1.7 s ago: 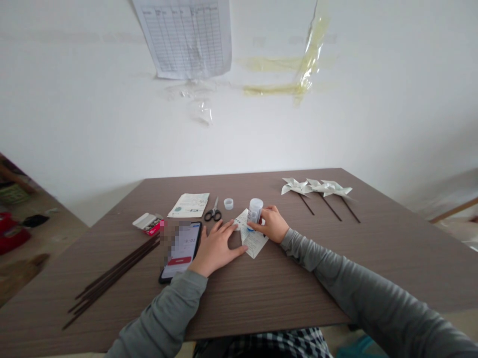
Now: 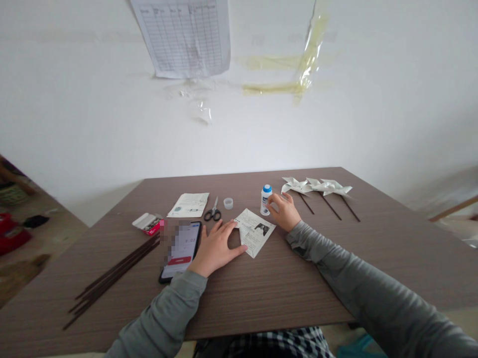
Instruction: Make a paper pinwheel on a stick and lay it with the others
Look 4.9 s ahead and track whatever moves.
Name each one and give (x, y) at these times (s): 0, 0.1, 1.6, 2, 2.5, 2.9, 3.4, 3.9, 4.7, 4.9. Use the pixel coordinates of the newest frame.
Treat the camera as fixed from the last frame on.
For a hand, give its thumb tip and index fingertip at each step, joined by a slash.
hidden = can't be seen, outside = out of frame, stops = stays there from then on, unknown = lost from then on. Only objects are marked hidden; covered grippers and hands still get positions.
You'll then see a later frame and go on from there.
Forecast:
white glue bottle with blue top: (267, 201) (267, 201) (240, 194) stops
printed paper square for pinwheel: (254, 232) (254, 232) (244, 235) (244, 235) (245, 233) stops
left hand: (244, 247)/(241, 224) (243, 247)/(240, 224) (233, 250)/(231, 230) (231, 251)/(231, 230) (234, 249)/(235, 226) (241, 246)/(240, 226) (241, 244)/(243, 227) (241, 242)/(242, 227) (243, 245)/(243, 231) (244, 246)/(243, 233)
right hand: (264, 205)/(266, 207) (264, 205)/(270, 206) (236, 199)/(240, 194) (238, 201)/(237, 193) (256, 221)/(250, 218) (255, 239)/(254, 240) (251, 250)/(251, 242) (255, 244)/(251, 241) (254, 234)/(252, 238) (255, 232)/(251, 233)

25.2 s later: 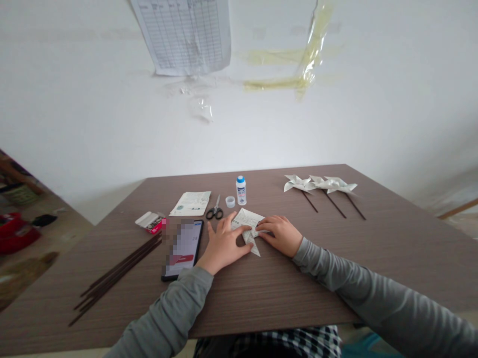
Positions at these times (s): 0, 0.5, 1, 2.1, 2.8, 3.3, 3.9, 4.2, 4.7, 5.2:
left hand: (250, 247)/(251, 231) (250, 247)/(252, 230) (249, 246)/(251, 232) (250, 246)/(251, 231) (250, 246)/(251, 232) (242, 239)/(244, 224) (233, 230)/(235, 217) (236, 229)/(239, 217) (243, 243)/(247, 227) (239, 242)/(243, 229)
right hand: (260, 232)/(254, 233) (261, 230)/(253, 233) (261, 230)/(254, 233) (261, 231)/(254, 233) (260, 231)/(253, 233) (259, 229)/(253, 231) (264, 225)/(253, 223) (263, 231)/(255, 229) (262, 231)/(255, 225) (251, 202)/(238, 194)

